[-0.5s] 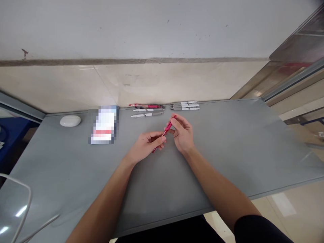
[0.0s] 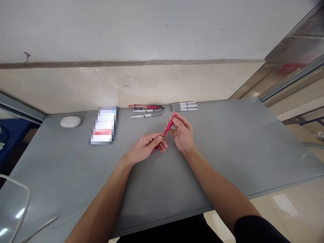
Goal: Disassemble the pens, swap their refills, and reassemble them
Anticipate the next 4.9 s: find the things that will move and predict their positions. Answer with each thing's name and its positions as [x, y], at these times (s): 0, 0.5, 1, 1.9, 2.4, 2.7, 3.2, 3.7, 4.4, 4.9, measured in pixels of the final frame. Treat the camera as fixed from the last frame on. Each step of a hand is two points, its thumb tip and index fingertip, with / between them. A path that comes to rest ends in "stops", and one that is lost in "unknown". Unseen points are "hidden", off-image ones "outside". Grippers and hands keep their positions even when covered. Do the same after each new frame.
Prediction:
clear red pen barrel with clicker: [158, 143] [155, 147] [155, 146] [149, 136] stops
red pen grip section: [170, 124] [170, 123] [180, 117] [169, 116] [167, 113] [169, 114] [170, 114] [170, 115] [172, 114] [173, 113]
red ink refill: hidden hidden [165, 133] [149, 123] [149, 123] [149, 123] [149, 123] [150, 123] [150, 123] [153, 124]
left hand: [164, 138]/[170, 140] [162, 138]/[167, 136] [163, 139]/[166, 138] [151, 127]/[151, 123] [150, 127]/[151, 124] [150, 127]/[151, 123] [150, 127]/[151, 124] [151, 127]/[152, 123] [151, 128]/[153, 124] [152, 129]/[155, 124]
right hand: [174, 119]/[173, 114] [175, 118]/[175, 114] [186, 113]/[187, 109] [168, 117]/[164, 114] [168, 111]/[165, 114] [169, 112]/[166, 113] [170, 114]/[168, 112] [176, 113]/[171, 114] [177, 112]/[171, 112] [170, 117]/[168, 114]

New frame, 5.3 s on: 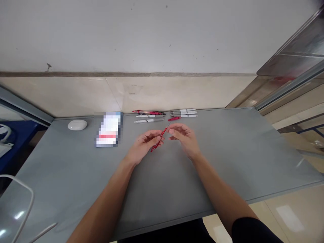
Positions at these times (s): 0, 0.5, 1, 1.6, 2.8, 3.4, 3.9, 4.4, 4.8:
clear red pen barrel with clicker: [156, 144] [159, 146] [161, 147] [161, 150] [155, 139] [155, 138] [156, 138] [154, 136] [156, 138]
red ink refill: [163, 133] [167, 136] [169, 138] [180, 132] [174, 138] [171, 140] [171, 141] [171, 139] [171, 138]
left hand: [160, 137]/[162, 133] [164, 140]/[167, 138] [166, 142]/[169, 147] [168, 146]/[170, 146] [155, 134]/[157, 131] [155, 133]/[155, 129] [157, 134]/[156, 129] [156, 133]/[154, 128] [158, 135]/[158, 130]
right hand: [171, 130]/[170, 128] [173, 132]/[174, 129] [174, 134]/[176, 130] [189, 124]/[191, 123] [177, 130]/[175, 126] [176, 133]/[173, 130] [175, 132]/[172, 129] stops

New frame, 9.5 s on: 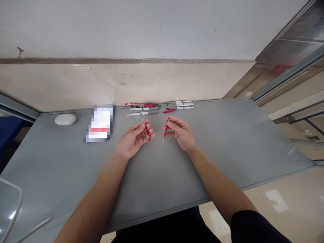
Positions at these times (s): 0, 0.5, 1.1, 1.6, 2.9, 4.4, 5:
left hand: [146, 125]/[149, 122] [148, 126]/[152, 122] [150, 128]/[154, 124] [151, 130]/[154, 125] [149, 128]/[151, 123] [150, 129]/[151, 124] [147, 125]/[146, 122]

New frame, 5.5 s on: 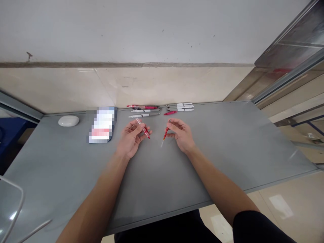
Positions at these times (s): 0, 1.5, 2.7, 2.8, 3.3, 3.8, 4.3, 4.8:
clear red pen barrel with clicker: [144, 129] [148, 132] [151, 132] [151, 133] [151, 135] [154, 136] stops
red ink refill: [166, 133] [168, 132] [166, 132] [165, 132] [172, 124] [176, 122] [168, 126] [164, 130]
left hand: [145, 125]/[142, 122] [146, 128]/[148, 122] [150, 129]/[152, 124] [151, 129]/[153, 124] [159, 134]/[161, 129] [162, 137]/[164, 133] [161, 137]/[163, 132] [160, 137]/[164, 136]
right hand: [169, 124]/[169, 122] [172, 122]/[171, 119] [169, 124]/[168, 120] [169, 125]/[167, 121] [182, 117]/[182, 114] [187, 114]/[187, 111] [177, 119]/[179, 118] [171, 123]/[172, 122]

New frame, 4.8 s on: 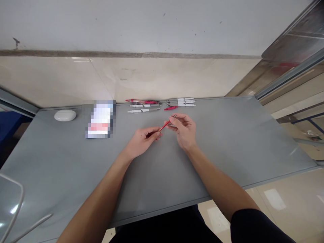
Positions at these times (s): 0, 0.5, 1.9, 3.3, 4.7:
clear red pen barrel with clicker: [153, 134] [154, 135] [148, 129] [147, 130] [150, 133]
red pen grip section: [171, 108] [171, 108] [167, 108] [165, 124] [182, 111]
red ink refill: [165, 126] [164, 127] [149, 115] [148, 117] [161, 125]
left hand: [160, 133]/[164, 132] [161, 135]/[164, 134] [150, 124]/[152, 121] [150, 125]/[152, 122] [157, 132]/[161, 130]
right hand: [172, 118]/[173, 118] [170, 119]/[172, 118] [172, 109]/[167, 109] [166, 121]/[165, 118] [187, 106]/[189, 107]

